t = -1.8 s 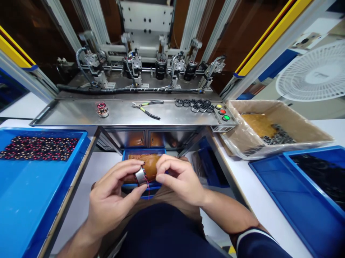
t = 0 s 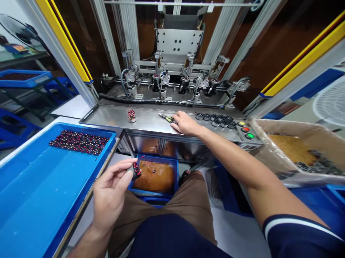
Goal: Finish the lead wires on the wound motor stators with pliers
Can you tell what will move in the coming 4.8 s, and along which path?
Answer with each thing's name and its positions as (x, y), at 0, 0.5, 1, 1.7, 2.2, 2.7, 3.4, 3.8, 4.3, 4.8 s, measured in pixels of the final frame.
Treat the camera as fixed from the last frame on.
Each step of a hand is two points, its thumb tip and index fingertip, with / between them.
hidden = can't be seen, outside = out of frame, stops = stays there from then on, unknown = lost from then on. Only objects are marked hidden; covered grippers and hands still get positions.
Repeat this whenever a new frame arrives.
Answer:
red-wound motor stator: (134, 171) (143, 163) (147, 171) (149, 173) (149, 174) (151, 175) stops
green and black cutting pliers: (169, 119) (178, 175) (170, 193) (171, 194) (169, 195) (171, 192) (171, 184) (180, 187) (175, 198) (173, 198)
left hand: (129, 172)/(128, 166) (145, 169)/(142, 156) (149, 176)/(145, 162) (148, 177)/(147, 168) (147, 178)/(149, 172) (148, 182)/(150, 174) (148, 183)/(150, 174) (146, 181)/(148, 170) (142, 187)/(145, 174) (144, 187)/(146, 177)
right hand: (171, 123)/(171, 118) (184, 198)/(173, 171) (169, 216)/(162, 180) (172, 207)/(163, 180) (172, 208)/(161, 181) (174, 203)/(163, 176) (174, 197)/(164, 172) (186, 205)/(171, 175) (187, 226)/(167, 186) (185, 226)/(164, 185)

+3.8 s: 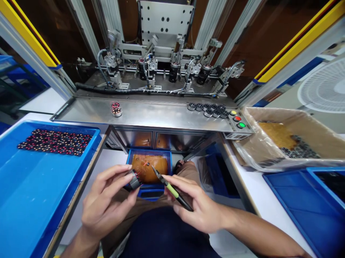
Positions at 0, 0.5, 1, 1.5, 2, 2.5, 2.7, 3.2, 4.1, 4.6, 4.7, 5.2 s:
red-wound motor stator: (133, 181) (133, 181) (134, 184) (131, 181) (124, 185) (102, 202) (100, 193) (114, 187) (67, 166) (70, 164) (70, 164) (74, 161)
green and black cutting pliers: (170, 188) (165, 203) (163, 204) (170, 185) (174, 182) (155, 107) stops
left hand: (132, 185)/(132, 176) (128, 193)/(126, 184) (130, 194)/(128, 187) (130, 187)/(131, 183) (126, 189)/(110, 168) (101, 207)/(96, 174) (98, 202)/(95, 170) (121, 192)/(103, 175) (77, 167)/(73, 160) (74, 144)/(65, 133) (88, 130)/(82, 120) (120, 115)/(108, 103)
right hand: (178, 207)/(161, 178) (178, 234)/(154, 194) (176, 235)/(151, 193) (175, 211)/(161, 176) (178, 201)/(166, 170) (157, 115)/(154, 103) (153, 115)/(153, 107) (160, 105)/(162, 101) (154, 110)/(158, 113) (155, 106)/(158, 111) (158, 103)/(160, 109) (165, 97)/(165, 100)

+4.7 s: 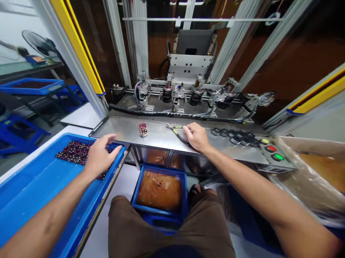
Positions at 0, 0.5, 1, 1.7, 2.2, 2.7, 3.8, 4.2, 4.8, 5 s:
copper-wound motor stator: (143, 133) (143, 132) (169, 211) (182, 220) (180, 210) (192, 219) (188, 224) (185, 226) (180, 223) (179, 219)
left hand: (120, 148)/(116, 137) (148, 135)/(139, 124) (167, 214)/(157, 210) (183, 226)/(171, 207) (183, 217)/(172, 191) (195, 231)/(186, 198) (191, 234)/(194, 216) (188, 233)/(189, 218) (186, 230)/(184, 210) (185, 226)/(181, 206)
right hand: (185, 126)/(186, 131) (195, 122)/(193, 124) (192, 222)/(186, 214) outside/(205, 250) outside/(191, 254) (211, 238)/(207, 235) (213, 243)/(215, 235) (208, 222)/(205, 222) (207, 233)/(203, 220) (203, 229)/(205, 234)

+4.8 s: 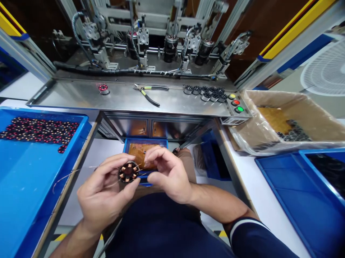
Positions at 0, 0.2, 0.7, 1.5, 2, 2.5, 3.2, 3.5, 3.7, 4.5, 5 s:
copper-wound motor stator: (128, 173) (129, 170) (129, 173) (125, 177) (135, 180) (132, 176) (127, 173) (115, 184) (117, 194) (134, 179) (136, 177)
left hand: (137, 177)/(128, 161) (136, 174)/(127, 158) (134, 178)/(127, 161) (133, 180)/(124, 162) (137, 190)/(138, 166) (141, 184)/(127, 168) (110, 193)/(129, 171) (93, 219)/(96, 196) (103, 217)/(121, 183) (131, 184)/(138, 172) (134, 182)/(136, 169)
right hand: (144, 174)/(149, 166) (144, 172)/(149, 176) (144, 168)/(147, 173) (144, 188)/(141, 185) (141, 202)/(140, 191) (151, 181)/(145, 178) (145, 171)/(140, 179) (137, 173)/(135, 183) (136, 183)/(129, 192) (145, 185)/(143, 184) (144, 190)/(145, 179)

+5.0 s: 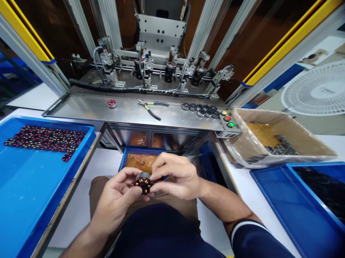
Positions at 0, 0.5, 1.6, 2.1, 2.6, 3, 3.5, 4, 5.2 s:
copper-wound motor stator: (143, 183) (140, 182) hidden hidden (94, 243) (133, 185) (127, 176) (133, 175) (139, 179)
left hand: (142, 186)/(142, 176) (142, 193)/(126, 179) (125, 202)/(145, 191) unknown
right hand: (151, 193)/(152, 184) (149, 173)/(151, 180) (132, 196)/(126, 193) unknown

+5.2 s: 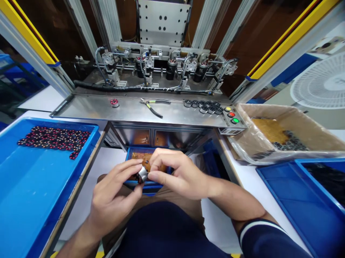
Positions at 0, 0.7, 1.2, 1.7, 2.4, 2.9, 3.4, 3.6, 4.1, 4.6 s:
green and black cutting pliers: (151, 105) (151, 105) (151, 105) (149, 105) (160, 106) (161, 188) (157, 191) (159, 187) (154, 190) (156, 186)
copper-wound motor stator: (142, 174) (139, 177) (130, 173) (118, 176) (118, 175) (130, 170) (132, 173) stops
left hand: (137, 182)/(141, 168) (139, 185)/(137, 169) (134, 184)/(127, 167) (121, 186)/(114, 172) (121, 182)/(114, 168) (133, 176)/(129, 161) (134, 178)/(131, 165) (133, 179)/(130, 165) (127, 181)/(128, 173) (128, 183)/(130, 174)
right hand: (147, 175)/(155, 180) (154, 187)/(154, 183) (161, 126)/(163, 119) (149, 116)/(150, 104) (164, 113)/(157, 108) (161, 200)/(151, 177) (160, 199)/(147, 177) (162, 197)/(149, 175) (160, 199)/(145, 173) (160, 194)/(146, 170)

